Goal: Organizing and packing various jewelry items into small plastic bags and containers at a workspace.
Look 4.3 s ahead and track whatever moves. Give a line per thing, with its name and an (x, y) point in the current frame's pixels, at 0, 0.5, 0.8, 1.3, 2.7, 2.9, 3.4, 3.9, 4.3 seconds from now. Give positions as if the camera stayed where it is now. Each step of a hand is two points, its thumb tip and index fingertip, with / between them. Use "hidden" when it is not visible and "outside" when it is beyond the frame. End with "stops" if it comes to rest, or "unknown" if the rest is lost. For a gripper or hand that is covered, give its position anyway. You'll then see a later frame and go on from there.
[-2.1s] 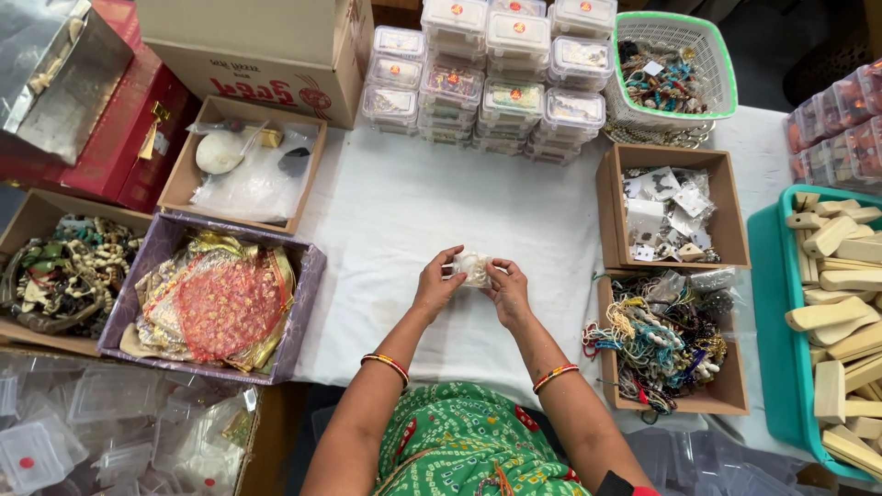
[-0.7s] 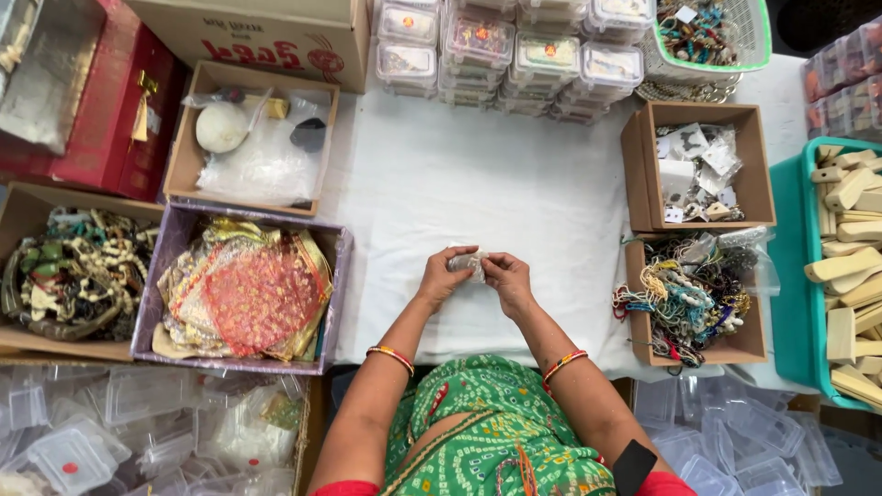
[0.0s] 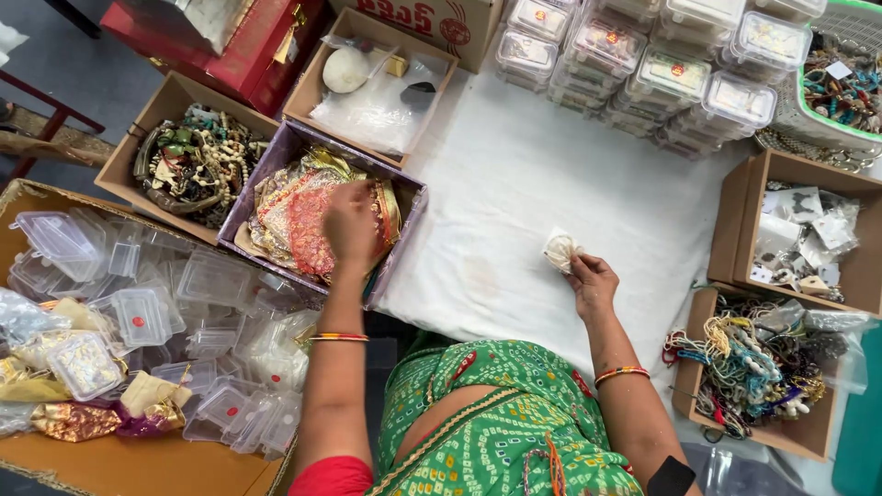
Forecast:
pink mesh pouch with gold trim: (320, 223) (339, 211) (300, 191) (316, 189) (548, 218) (536, 219) stops
left hand: (367, 195)/(365, 187) (291, 189)/(285, 166) (376, 211)/(345, 178) (356, 224)/(360, 216) (554, 282)/(576, 267) (542, 282)/(558, 263) (531, 279)/(552, 259) (528, 272)/(548, 263) (531, 273)/(535, 261)
right hand: (575, 256)/(578, 254) (575, 257)/(578, 254) (577, 259)/(581, 256) (578, 260)/(580, 256) (578, 262)/(584, 262) (567, 261)/(567, 254) (539, 277)/(551, 252) (541, 266)/(546, 242) (535, 267)/(544, 241)

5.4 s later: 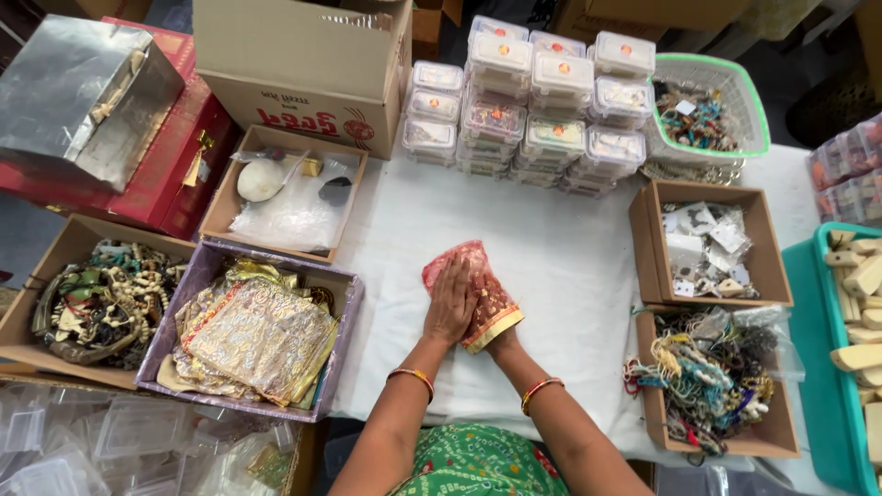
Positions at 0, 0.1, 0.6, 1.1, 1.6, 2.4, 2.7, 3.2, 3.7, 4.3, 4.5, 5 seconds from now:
pink mesh pouch with gold trim: (475, 292) (484, 297) (485, 293) (486, 293) (483, 293) (511, 303) (510, 304) (508, 307) (509, 301) (517, 317) (528, 340) (502, 317)
left hand: (478, 292)/(466, 260) (479, 291)/(471, 260) (486, 293)/(473, 260) (486, 295)/(473, 262) (486, 295)/(478, 271) (497, 321)/(490, 294) (482, 295)/(487, 287) (486, 301)/(492, 278) (495, 343)/(496, 288) (506, 342)/(503, 303) (491, 316)/(491, 312) (475, 308)/(470, 288)
right hand: (457, 306)/(466, 271) (454, 310)/(462, 273) (453, 313)/(457, 272) (459, 309)/(464, 274) (521, 341)/(522, 327) (548, 352)/(540, 346) (493, 299)/(496, 279) (529, 300)/(562, 274) (515, 341)/(514, 317) (549, 322)/(544, 312) (564, 313)/(560, 302) (521, 292)/(544, 252)

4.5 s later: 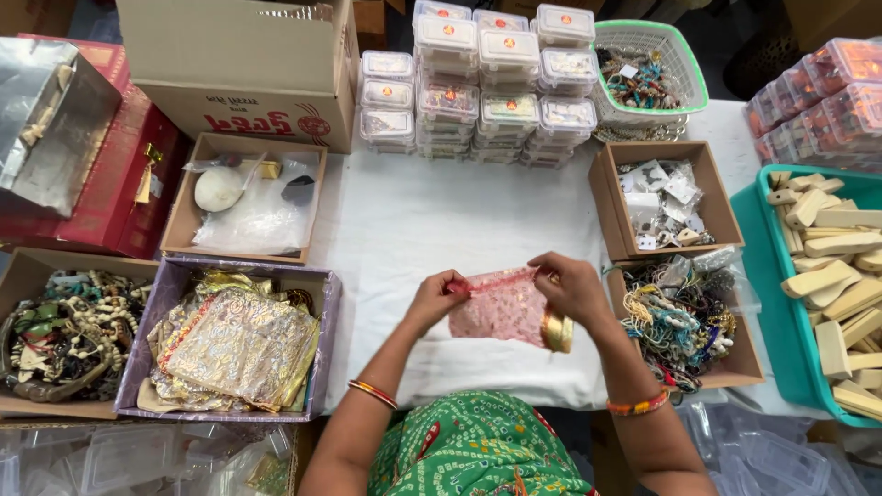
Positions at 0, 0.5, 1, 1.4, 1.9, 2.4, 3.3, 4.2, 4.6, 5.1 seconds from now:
pink mesh pouch with gold trim: (504, 307) (477, 289) (481, 288) (480, 290) (480, 288) (478, 289) (481, 300) (491, 267) (475, 283) (483, 282)
left hand: (466, 289)/(465, 286) (451, 285)/(443, 266) (448, 285)/(432, 255) (441, 281)/(425, 255) (459, 300)/(458, 284) (452, 297)/(454, 298) (458, 315)/(457, 300) (452, 287)/(457, 274) (461, 318)/(461, 297) (463, 306)/(462, 292)
right hand: (535, 275)/(530, 266) (492, 263)/(509, 221) (471, 300)/(470, 290) (467, 305)/(466, 287) (521, 281)/(525, 269) (505, 275)/(495, 269) (512, 315)/(507, 307) (530, 255)/(521, 237) (528, 292)/(518, 290) (500, 273)/(527, 260)

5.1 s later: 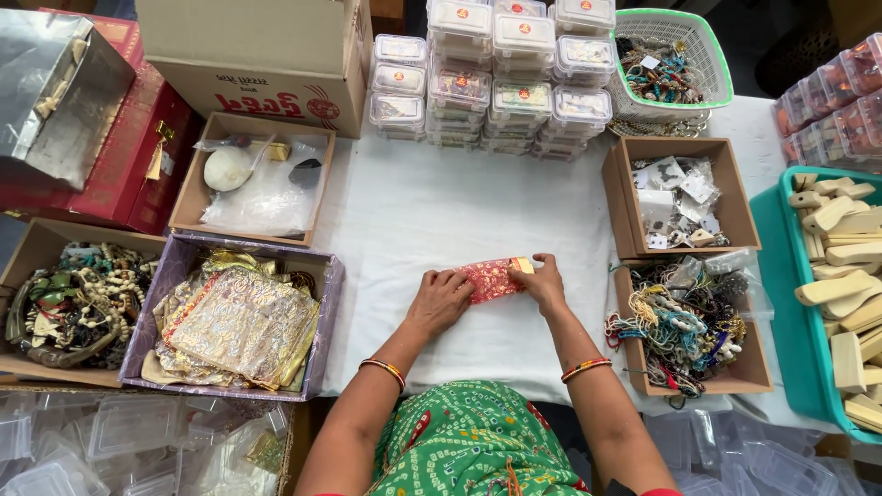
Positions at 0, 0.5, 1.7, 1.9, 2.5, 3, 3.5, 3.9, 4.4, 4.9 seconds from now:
pink mesh pouch with gold trim: (491, 278) (485, 278) (478, 279) (478, 278) (482, 280) (460, 284) (445, 284) (453, 284) (471, 300) (479, 298)
left hand: (469, 302)/(469, 288) (469, 302)/(472, 288) (468, 307)/(476, 287) (465, 303)/(473, 279) (469, 306)/(480, 278) (463, 294)/(456, 267) (435, 303)/(427, 284) (424, 296)/(437, 271) (464, 294)/(466, 278) (461, 300)/(466, 294)
right hand: (508, 270)/(537, 258) (497, 299)/(493, 271) (493, 278)/(495, 269) (481, 286)/(485, 273) (486, 280)/(511, 266) (460, 288)/(466, 283) (438, 297)/(445, 290) (435, 310)/(433, 296) (489, 289)/(484, 282) (482, 305)/(484, 296)

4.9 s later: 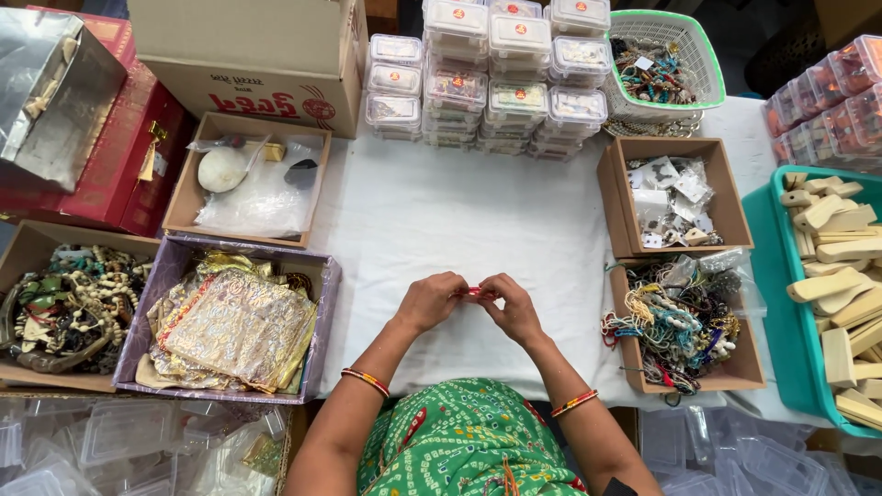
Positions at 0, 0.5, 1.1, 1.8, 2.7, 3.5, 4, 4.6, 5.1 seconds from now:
pink mesh pouch with gold trim: (475, 293) (473, 291) (479, 295) (477, 295) (484, 281) (506, 273) (505, 273) (508, 272) (532, 269)
clear plastic container with hinged lid: hidden hidden hidden hidden hidden hidden hidden (149, 306) (445, 249)
left hand: (457, 295)/(462, 290) (464, 295)/(463, 289) (474, 299)/(472, 294) (468, 290)/(468, 286) (399, 274)/(389, 258) (233, 453)/(175, 471) (202, 464)/(188, 462) (93, 352)/(84, 319) (453, 275)/(425, 254)
right hand: (479, 301)/(481, 292) (483, 295)/(477, 292) (484, 299)/(479, 290) (486, 291)/(488, 290) (498, 277)/(493, 274) (521, 272)/(519, 266) (523, 271)/(519, 267) (523, 270)/(520, 266) (548, 276)/(548, 269)

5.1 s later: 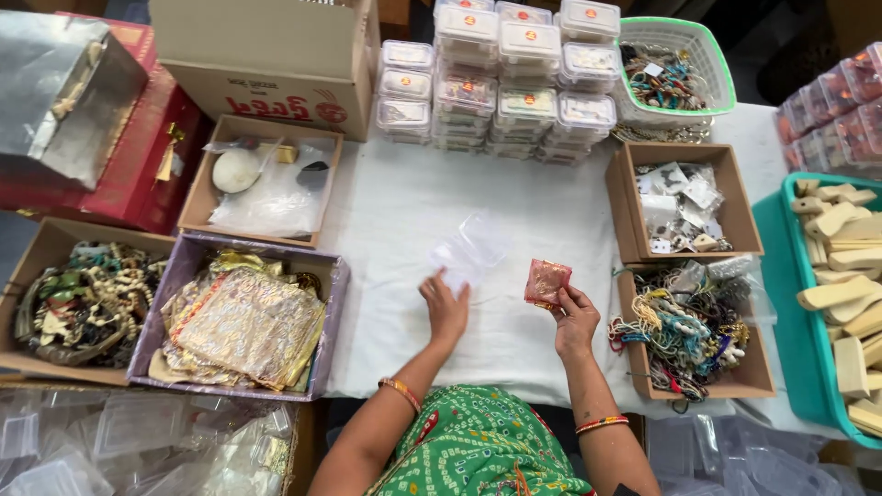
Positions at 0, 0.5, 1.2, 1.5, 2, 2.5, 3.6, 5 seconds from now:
pink mesh pouch with gold trim: (547, 282) (490, 264) (489, 288) (486, 286) (487, 285) (488, 287) (483, 288) (414, 136)
clear plastic container with hinged lid: (460, 262) (479, 272) (487, 288) (486, 287) (486, 286) (488, 287) (482, 290) (414, 136)
left hand: (468, 287)/(441, 266) (465, 295)/(461, 278) (472, 297)/(480, 272) (483, 296)/(476, 277) (482, 294)/(479, 272) (484, 299)/(462, 258) (472, 315)/(477, 275) (472, 298)/(461, 263)
right hand: (563, 290)/(563, 283) (508, 267)/(504, 259) (500, 279)/(491, 275) (503, 279)/(503, 277) (498, 290)/(501, 289) (491, 296)/(543, 248) (491, 313)/(500, 289) (426, 163)/(419, 122)

